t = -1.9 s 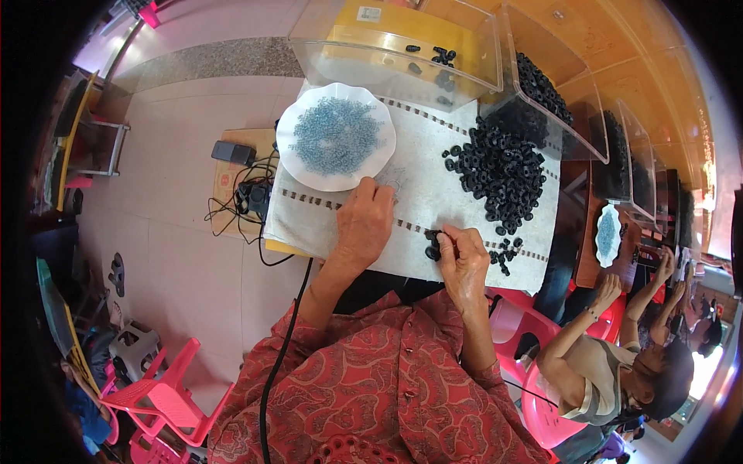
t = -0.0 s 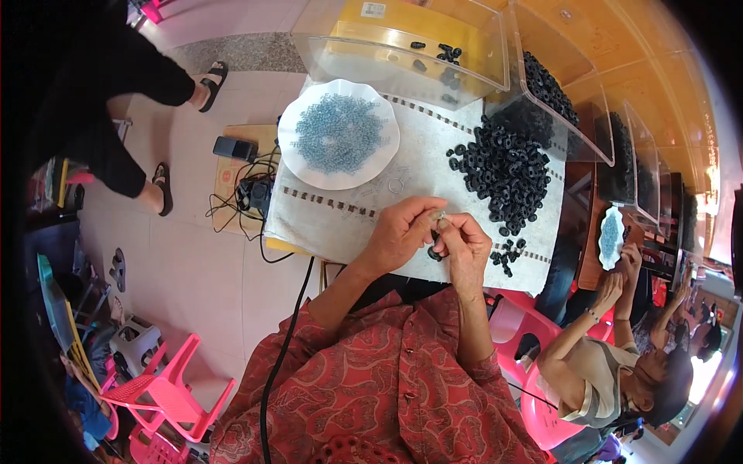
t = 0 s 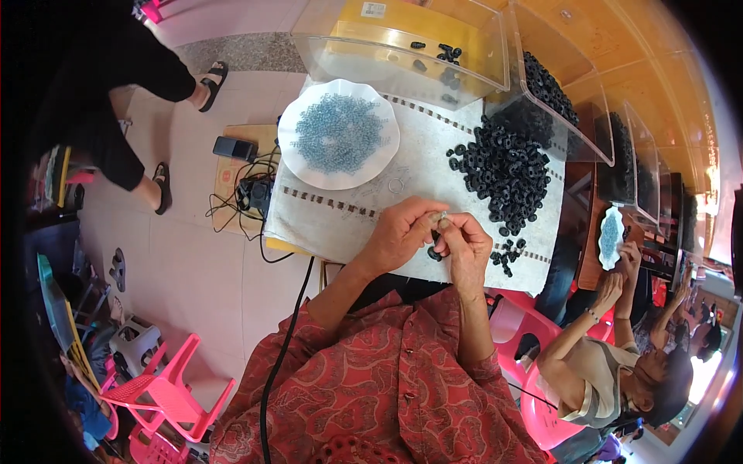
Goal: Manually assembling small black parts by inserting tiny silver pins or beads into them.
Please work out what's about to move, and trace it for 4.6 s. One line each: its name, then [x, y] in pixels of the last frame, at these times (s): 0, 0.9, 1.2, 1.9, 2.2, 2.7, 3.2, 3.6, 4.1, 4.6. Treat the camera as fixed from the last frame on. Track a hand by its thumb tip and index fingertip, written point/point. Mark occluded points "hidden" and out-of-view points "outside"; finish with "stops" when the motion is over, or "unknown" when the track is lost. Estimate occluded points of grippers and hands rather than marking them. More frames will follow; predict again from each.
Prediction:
small silvery-blue metal piece: [442, 215] [447, 217] [447, 221] [449, 223] [448, 224] [445, 225] [443, 231] [442, 226] [445, 225] [444, 233]
left hand: [433, 213]/[438, 212] [436, 219]/[437, 214] [439, 230]/[441, 218] [439, 227]/[442, 218] [438, 223]/[441, 219] [436, 224]/[441, 222] [434, 233]/[440, 226] [435, 233]/[441, 225] [440, 234]/[440, 227] [434, 231]/[437, 224]
right hand: [444, 222]/[440, 223] [457, 219]/[443, 227] [460, 222]/[448, 227] [459, 224]/[447, 231] [453, 226]/[441, 231] [451, 230]/[453, 227] [448, 233]/[440, 244] [449, 232]/[444, 238] [451, 231]/[450, 226] [454, 228]/[444, 239]

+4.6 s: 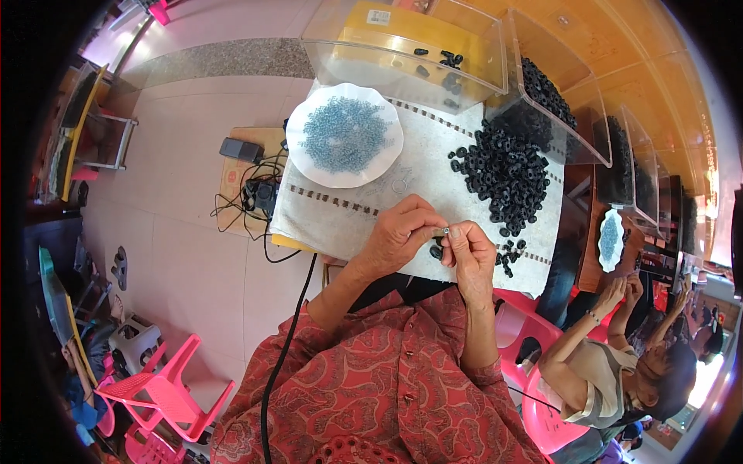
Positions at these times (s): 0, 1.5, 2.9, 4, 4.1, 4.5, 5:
black oval plastic part: hidden hidden [503, 233] [477, 219] stops
left hand: [436, 229]/[440, 223] [402, 194]/[400, 189] [438, 217]/[439, 212] [448, 234]/[453, 226] [449, 236]/[453, 228] [467, 221]/[472, 215] [463, 224]/[468, 214]
right hand: [455, 227]/[446, 237] [440, 168]/[441, 160] [503, 239]/[509, 230] [462, 245]/[462, 236] [463, 248]/[463, 239] [481, 254]/[482, 250] [487, 253]/[488, 249]

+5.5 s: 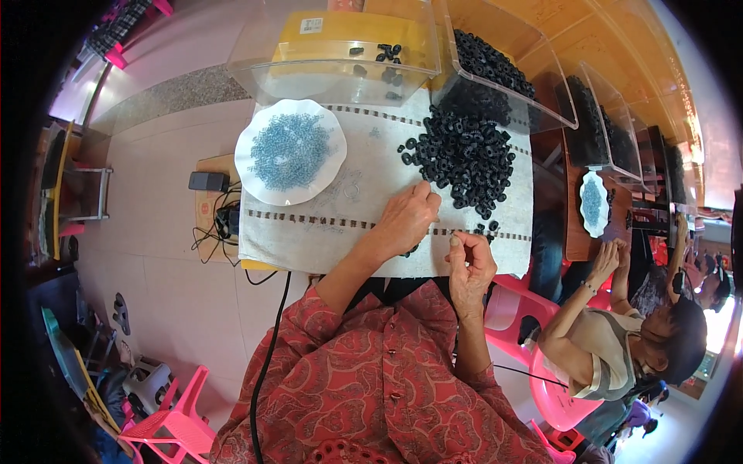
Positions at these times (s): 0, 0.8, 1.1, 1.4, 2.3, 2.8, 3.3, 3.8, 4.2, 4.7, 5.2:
black oval plastic part: [433, 214] [428, 220] [426, 221] [427, 228] hidden hidden hidden hidden [414, 230] [417, 227] [419, 234]
tiny black plastic insert: hidden hidden hidden hidden hidden hidden hidden [446, 227] [440, 225] [432, 232] [425, 236]
left hand: [433, 217]/[431, 206] [422, 219]/[432, 210] [422, 230]/[428, 211] [418, 232]/[427, 221] [400, 258]/[408, 252] [403, 244]/[410, 240] [407, 244]/[414, 238] [403, 238]/[409, 233] [402, 232]/[410, 225] [405, 226]/[414, 217] [407, 230]/[416, 224]
right hand: [456, 241]/[457, 238] [451, 239]/[451, 234] [448, 240]/[449, 235] [444, 240]/[445, 236] [412, 257]/[410, 256] [465, 252]/[467, 246] [465, 247]/[471, 238] [452, 234]/[456, 221] [445, 228]/[450, 222] [436, 238]/[434, 228] [428, 240]/[425, 230]

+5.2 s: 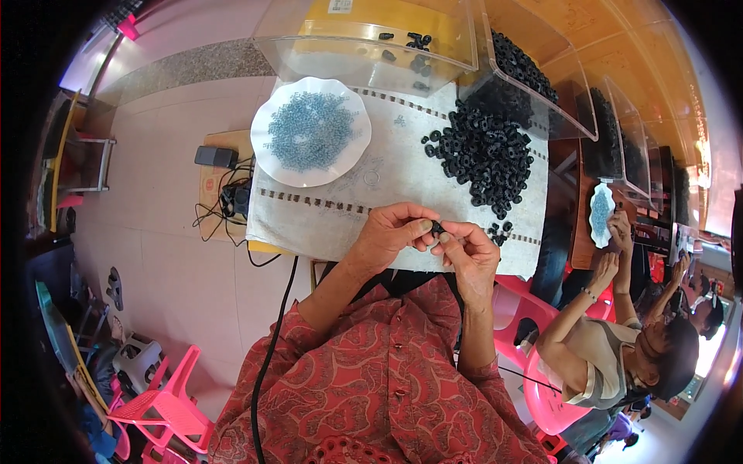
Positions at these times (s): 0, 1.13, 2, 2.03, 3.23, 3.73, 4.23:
black oval plastic part: [435, 227] [427, 254] hidden hidden [435, 209] [380, 211] [363, 207]
left hand: [425, 223]/[434, 218] [419, 248]/[425, 246] [427, 240]/[431, 238] [426, 237]/[430, 235] [430, 215]/[433, 202] [374, 211]/[376, 203] [351, 204]/[361, 199]
right hand: [445, 234]/[443, 224] [434, 259]/[433, 254] [440, 245]/[440, 243] [441, 241]/[439, 238] [439, 216]/[442, 209] [407, 204]/[404, 197] [391, 176]/[392, 170]

